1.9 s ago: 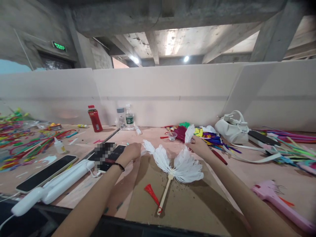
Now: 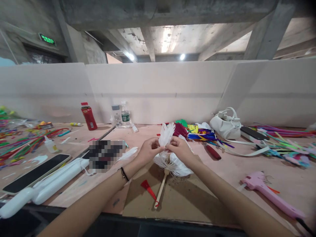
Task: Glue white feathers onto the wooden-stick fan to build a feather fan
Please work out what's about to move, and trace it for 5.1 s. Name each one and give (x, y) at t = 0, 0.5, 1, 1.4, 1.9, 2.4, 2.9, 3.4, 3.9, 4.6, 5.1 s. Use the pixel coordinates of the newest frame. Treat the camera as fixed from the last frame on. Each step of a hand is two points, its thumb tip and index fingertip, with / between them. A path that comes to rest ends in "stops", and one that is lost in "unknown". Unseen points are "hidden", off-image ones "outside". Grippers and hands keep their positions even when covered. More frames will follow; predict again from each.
white feather fan with wooden handle and red tassel: (168, 169) (168, 169) (168, 169) (168, 169) (168, 169) (168, 169) (168, 169) (168, 169) (168, 169) (167, 165) (161, 151)
small bunch of white feathers: (165, 135) (155, 138) (148, 136) (146, 135) (146, 134) (144, 133) hidden hidden hidden hidden hidden
ragged white feather: hidden (168, 135) (175, 136) hidden hidden hidden (174, 133) (166, 131) (172, 134) (184, 131) (181, 130)
left hand: (166, 147)/(163, 144) (168, 149)/(163, 148) (160, 141)/(157, 144) (156, 139)/(152, 142) (154, 139)/(150, 143) (146, 138)/(143, 133) (164, 147)/(163, 152) (166, 147)/(165, 154) (164, 151)/(161, 154) (168, 174)/(155, 170) (159, 158)/(159, 155)
right hand: (165, 146)/(168, 145) (165, 145)/(170, 146) (169, 138)/(170, 142) (163, 146)/(161, 149) (166, 157)/(153, 157) (160, 149)/(162, 156) (169, 136)/(172, 144) (167, 143)/(166, 141) (172, 142)/(169, 142) (181, 130)/(184, 132) (178, 132)/(180, 131)

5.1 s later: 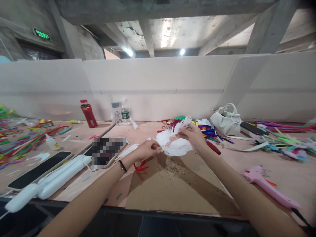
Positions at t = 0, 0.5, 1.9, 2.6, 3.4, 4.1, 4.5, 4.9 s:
white feather fan with wooden handle and red tassel: (162, 147) hidden (162, 145) (161, 145) (155, 135) (168, 154) (163, 158) (163, 158)
ragged white feather: (181, 126) (179, 128) (175, 132) (175, 131) (161, 121) (175, 133) (160, 141) (151, 154)
right hand: (179, 128)/(181, 127) (176, 130)/(177, 129) (173, 133)/(176, 133) (188, 123)/(188, 124) (191, 121)/(187, 122) (184, 127)/(189, 121) (166, 149)/(161, 152) (165, 144)/(164, 142)

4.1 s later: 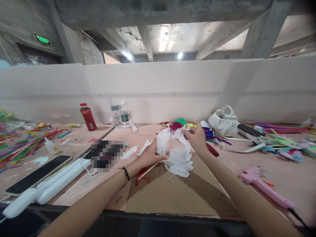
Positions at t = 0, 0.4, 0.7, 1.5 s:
ragged white feather: (174, 135) (159, 143) (151, 156) (167, 149)
left hand: (169, 157)/(165, 142) (157, 137)/(159, 141) (163, 142)/(162, 146) (170, 151)/(167, 159)
right hand: (183, 129)/(187, 124) (165, 151)/(160, 155) (164, 147)/(163, 144) (200, 140)/(198, 139)

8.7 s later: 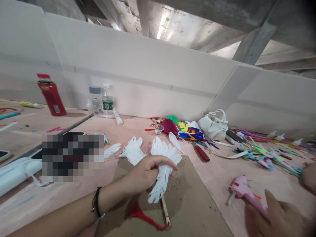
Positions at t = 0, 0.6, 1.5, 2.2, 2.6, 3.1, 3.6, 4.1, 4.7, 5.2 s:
white feather fan with wooden handle and red tassel: (154, 165) (155, 164) (161, 160) (159, 158) (159, 158) (160, 159) (161, 158) (159, 159) (160, 165) (161, 166)
pink hot glue gun: (251, 196) (249, 191) (244, 182) stops
ragged white feather: (160, 181) (183, 128) (186, 132) (183, 135) (182, 136) (181, 138) (180, 142) (176, 148) (170, 138) (170, 138)
left hand: (167, 172)/(177, 169) (174, 181)/(165, 153) (155, 163)/(157, 150) (161, 160)/(160, 161) (162, 160)/(160, 163) (162, 156)/(156, 167) (161, 157)/(154, 169) (162, 158)/(155, 168) (164, 164)/(161, 170) (165, 164)/(161, 170)
right hand: (249, 197)/(253, 191) (181, 131)/(182, 141) (185, 130)/(186, 131) (179, 135)/(181, 138) (177, 137)/(180, 140) (177, 139)/(185, 143) (187, 131)/(189, 135) (173, 149)/(170, 153) (171, 159)/(167, 166) (168, 158)/(166, 165)

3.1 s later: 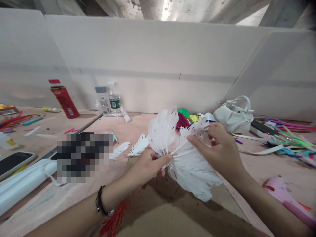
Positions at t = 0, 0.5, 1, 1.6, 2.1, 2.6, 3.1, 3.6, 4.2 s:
white feather fan with wooden handle and red tassel: (170, 157) (172, 157) (170, 157) (172, 163) (173, 164) (176, 166) (172, 163) (172, 159) (167, 155)
ragged white feather: (194, 134) (194, 138) (190, 143) (181, 132) (182, 133) (196, 152) (196, 143) (194, 141) (188, 132)
left hand: (172, 155)/(166, 167) (171, 156)/(164, 170) (172, 157)/(165, 169) (175, 164)/(172, 171) (176, 164)/(172, 171) (180, 167)/(172, 186) (176, 163)/(173, 161) (177, 159)/(172, 159) (169, 152)/(165, 155)
right hand: (190, 135)/(199, 140) (202, 125)/(205, 130) (185, 149)/(181, 152) (182, 159)/(179, 167) (180, 158)/(178, 165) (196, 137)/(204, 144) (190, 143)/(196, 152) (193, 133)/(195, 139) (206, 120)/(202, 128)

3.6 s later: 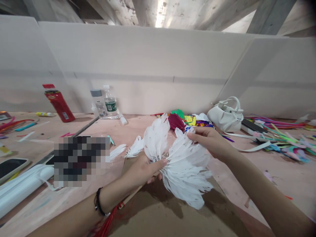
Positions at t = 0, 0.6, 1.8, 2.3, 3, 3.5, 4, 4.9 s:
white feather fan with wooden handle and red tassel: (166, 160) (161, 156) (159, 151) (170, 177) stops
small bunch of white feathers: (136, 147) (136, 147) (136, 147) (141, 146) (143, 124) (158, 142) (141, 138) (140, 139)
ragged white feather: (185, 142) (179, 134) (165, 124) (167, 153) stops
single white feather: hidden hidden hidden hidden hidden hidden (185, 142) (189, 126)
left hand: (171, 159)/(167, 159) (163, 153)/(160, 156) (164, 150)/(163, 151) (138, 134)/(141, 129) (141, 136)/(142, 138) (171, 160)/(168, 155) (157, 145)/(154, 150) (143, 141)/(142, 137)
right hand: (185, 134)/(188, 140) (197, 122)/(194, 129) (186, 139)/(181, 126) (187, 161)/(179, 143) (177, 141)/(176, 140) (164, 153)/(170, 158) (171, 147)/(169, 148) (180, 135)/(182, 138)

